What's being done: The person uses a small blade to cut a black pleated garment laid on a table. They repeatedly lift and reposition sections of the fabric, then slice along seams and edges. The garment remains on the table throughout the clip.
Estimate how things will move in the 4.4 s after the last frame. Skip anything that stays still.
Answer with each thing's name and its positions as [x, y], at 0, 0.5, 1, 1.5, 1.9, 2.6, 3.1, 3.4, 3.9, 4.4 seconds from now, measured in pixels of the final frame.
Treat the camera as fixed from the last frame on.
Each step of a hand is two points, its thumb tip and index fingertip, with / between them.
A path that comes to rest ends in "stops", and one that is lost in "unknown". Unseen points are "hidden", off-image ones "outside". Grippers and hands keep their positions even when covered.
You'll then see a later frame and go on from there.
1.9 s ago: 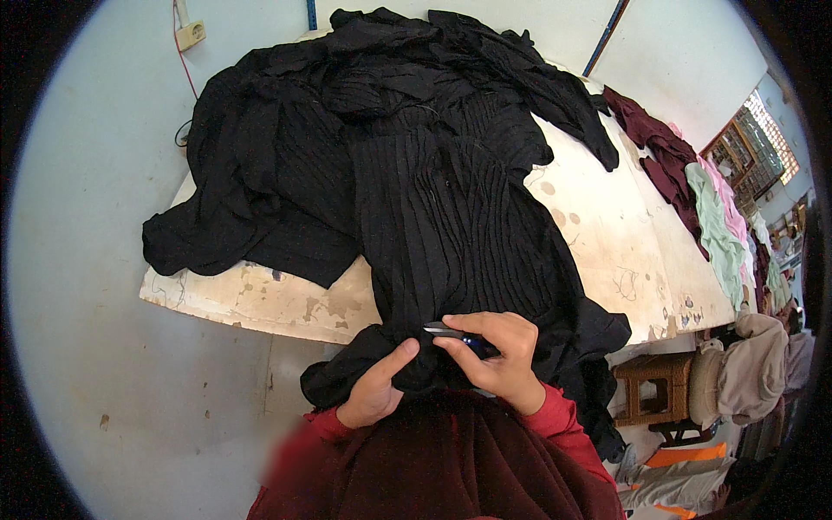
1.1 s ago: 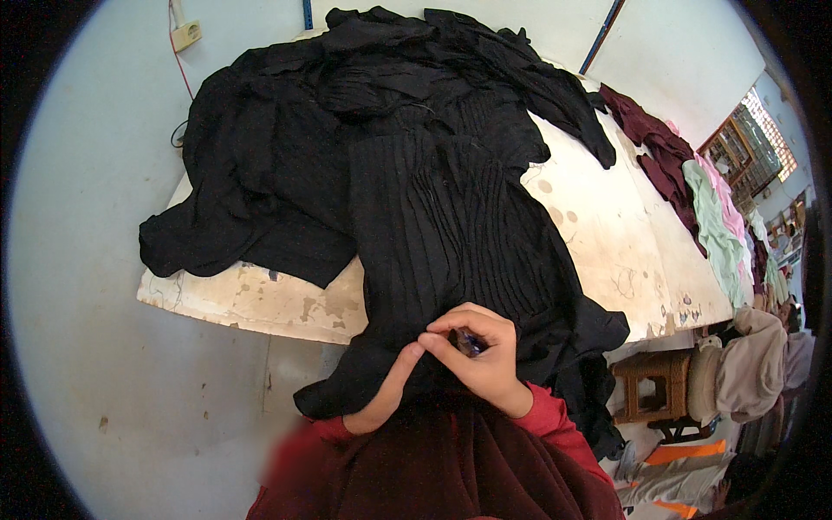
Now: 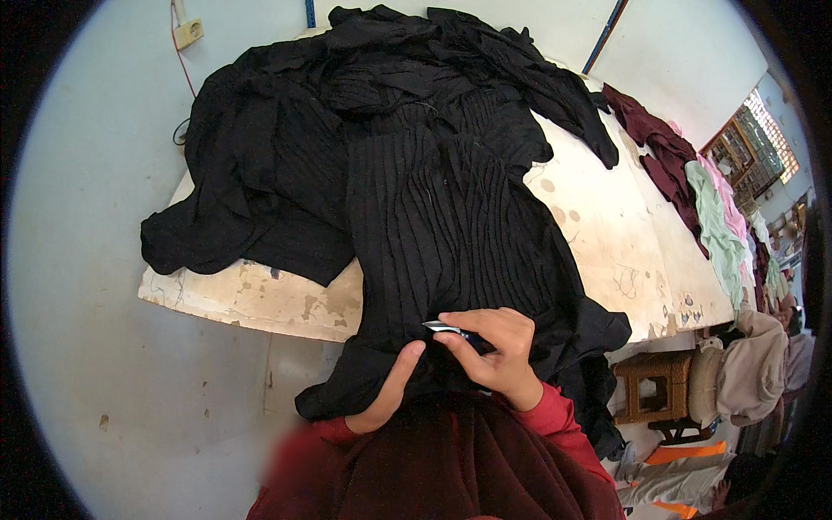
small blue thread snips: [458, 333] [451, 334] [466, 324] [459, 309] [465, 325] [460, 335] [453, 335] [452, 337] [453, 337] [461, 341]
right hand: [439, 339]/[448, 317] [433, 340]/[440, 321] [438, 335]/[448, 311] [425, 325]/[426, 323] [437, 336]/[441, 302] [440, 338]/[448, 318] [434, 341]/[441, 323] [433, 341]/[440, 323] [434, 342]/[441, 324] [435, 322]/[429, 312]

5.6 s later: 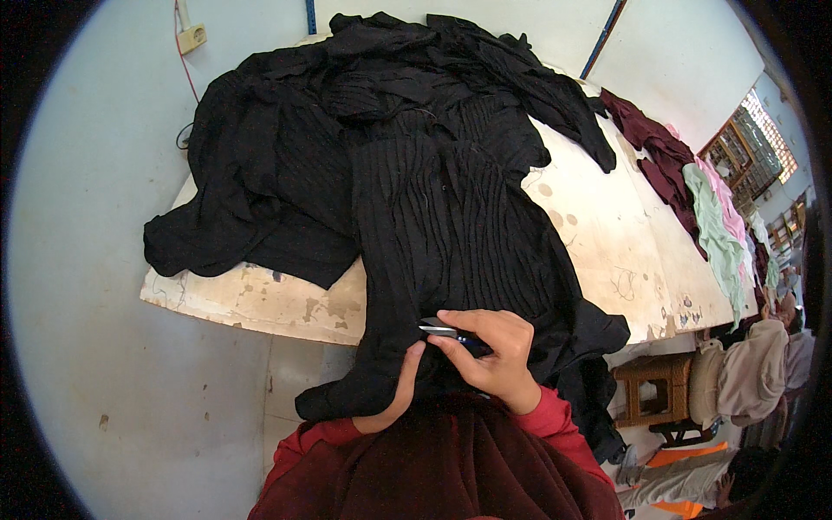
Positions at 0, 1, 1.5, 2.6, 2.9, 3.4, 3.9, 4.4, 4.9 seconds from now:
small blue thread snips: [456, 334] [441, 359] [480, 315] [487, 319] [468, 311] [469, 321] [464, 322] [456, 329] [451, 331]
left hand: [412, 346]/[408, 322] [376, 322]/[405, 319] [412, 329]/[415, 300] [412, 336]/[424, 311] [421, 341]/[417, 315] [418, 339]/[418, 313] [413, 340]/[418, 315] stops
right hand: [435, 338]/[443, 318] [429, 349]/[413, 342] [454, 327]/[462, 294] [449, 330]/[456, 308] [429, 322]/[432, 314] [446, 331]/[454, 300] [443, 328]/[450, 308] [439, 335]/[446, 317] [433, 337]/[441, 318]

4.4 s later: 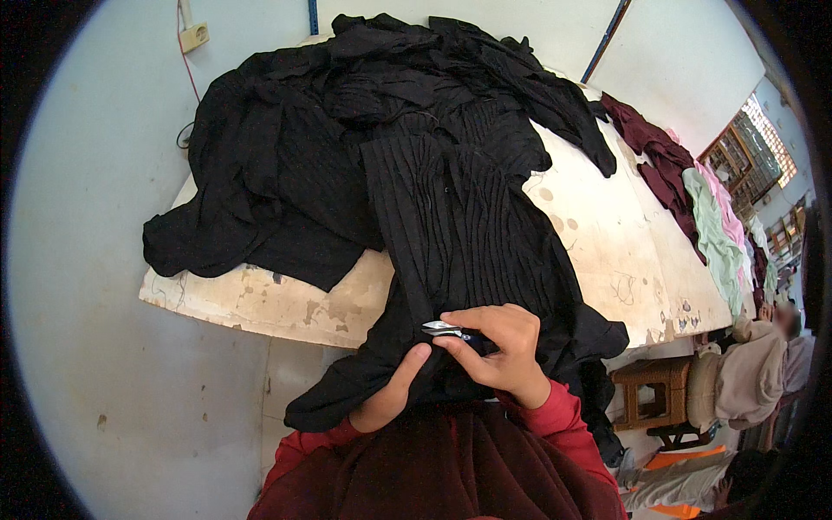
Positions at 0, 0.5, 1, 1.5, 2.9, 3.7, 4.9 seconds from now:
small blue thread snips: [458, 333] [452, 335] [463, 335] [467, 306] hidden [439, 296] [484, 245]
black pleated garment: [469, 261] [469, 262] [467, 263] [469, 257] [439, 245] [471, 228] [460, 213]
left hand: [418, 348]/[422, 320] [415, 350]/[420, 319] [430, 353]/[419, 324] [428, 351]/[411, 321] [408, 212]/[377, 189] [394, 306]/[423, 267] [398, 255]/[424, 243]
right hand: [440, 339]/[448, 321] [435, 341]/[442, 323] [424, 331]/[428, 318] [439, 319]/[438, 287] [407, 92]/[397, 111] [425, 294]/[415, 279] [464, 255]/[468, 221]

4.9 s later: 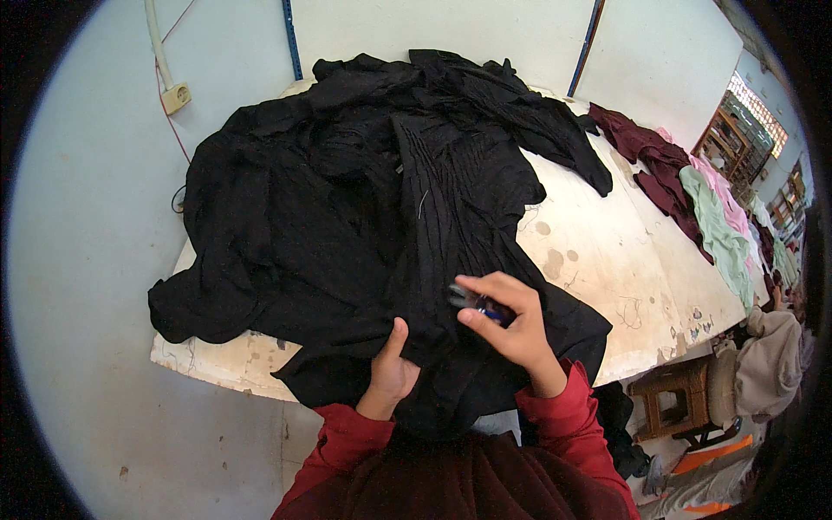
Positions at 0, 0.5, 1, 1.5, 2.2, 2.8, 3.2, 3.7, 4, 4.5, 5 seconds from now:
small blue thread snips: [478, 304] [457, 316] [459, 316] [456, 319] [461, 301] [462, 322] [462, 327] [456, 329] [472, 317] [457, 312] [460, 333]
left hand: [396, 317]/[422, 299] [391, 319]/[426, 303] [390, 321]/[428, 305] [390, 318]/[425, 306] [426, 333]/[416, 317] [419, 332]/[417, 312] [430, 343]/[412, 317] [434, 346]/[415, 321] [436, 348]/[421, 320] [428, 345]/[407, 321] [437, 348]/[410, 321]
right hand: [459, 317]/[460, 281] [442, 321]/[447, 304] [441, 322]/[448, 305] [439, 324]/[443, 307] [442, 313]/[437, 314] [444, 329]/[450, 309] [447, 331]/[452, 313] [438, 335]/[443, 315] [448, 327]/[452, 309] [434, 323]/[425, 311] [445, 337]/[454, 322]

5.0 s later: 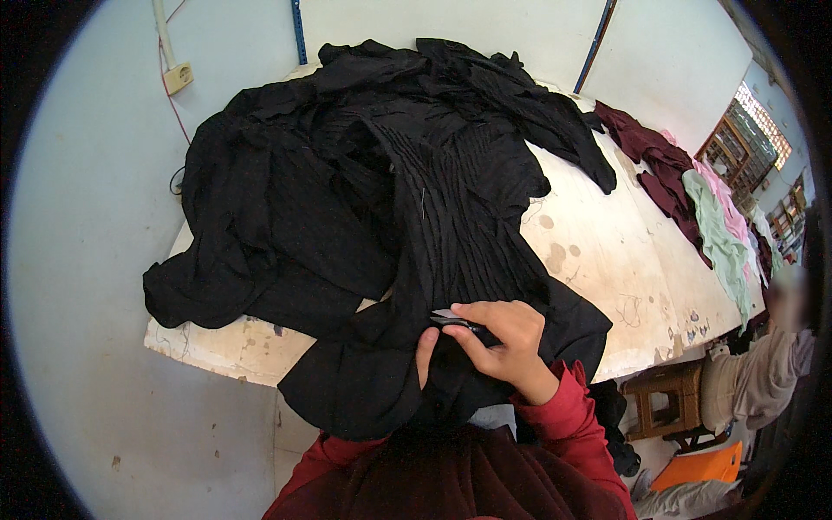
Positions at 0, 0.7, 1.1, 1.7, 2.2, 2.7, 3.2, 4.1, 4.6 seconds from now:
small blue thread snips: [464, 324] [452, 313] [456, 322] [455, 324] [439, 394] [461, 384] [463, 317] [470, 332] [470, 333]
left hand: [439, 338]/[413, 310] [437, 334]/[412, 305] [438, 333]/[416, 307] [440, 336]/[422, 308] [439, 348]/[421, 312] [404, 340]/[406, 322] [420, 346]/[416, 327] [427, 353]/[408, 332] [425, 356]/[441, 329]
right hand: [449, 327]/[459, 312] [448, 321]/[456, 307] [448, 328]/[453, 312] [444, 330]/[452, 313] [429, 409]/[405, 371] [432, 394]/[421, 373] [429, 324]/[425, 319] [454, 334]/[461, 320] [449, 335]/[458, 320]

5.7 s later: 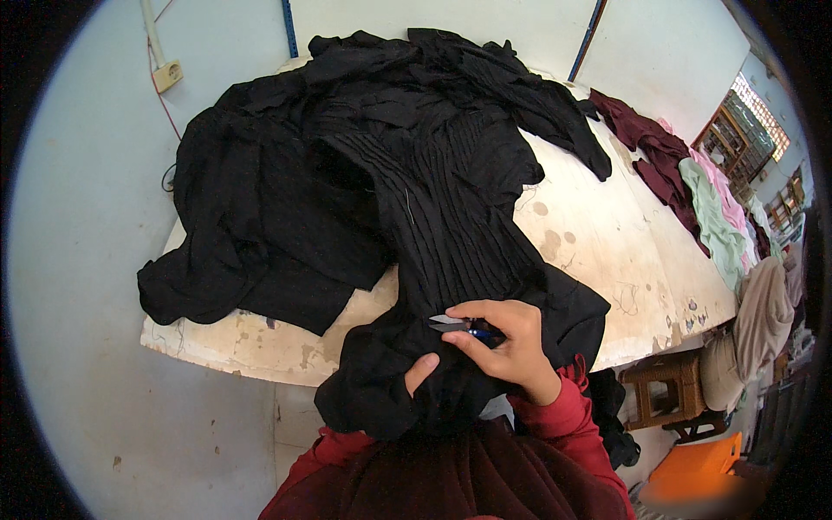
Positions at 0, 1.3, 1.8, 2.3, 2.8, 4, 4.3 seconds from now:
small blue thread snips: [467, 328] [465, 314] [476, 314] [476, 221] [494, 224] [500, 254] [464, 259]
black pleated garment: [459, 273] [454, 269] [459, 271] [448, 289] [455, 302] [452, 322] [449, 320]
left hand: [429, 354]/[424, 331] [427, 353]/[421, 331] [431, 350]/[423, 331] [430, 341]/[412, 323] [380, 477]/[372, 468] [431, 267]/[423, 243] [432, 267]/[421, 245]
right hand: [449, 337]/[453, 312] [440, 328]/[443, 295] [453, 316]/[459, 293] [459, 200]/[456, 219] [489, 209]/[467, 221] [477, 258]/[491, 219] [454, 267]/[457, 246]

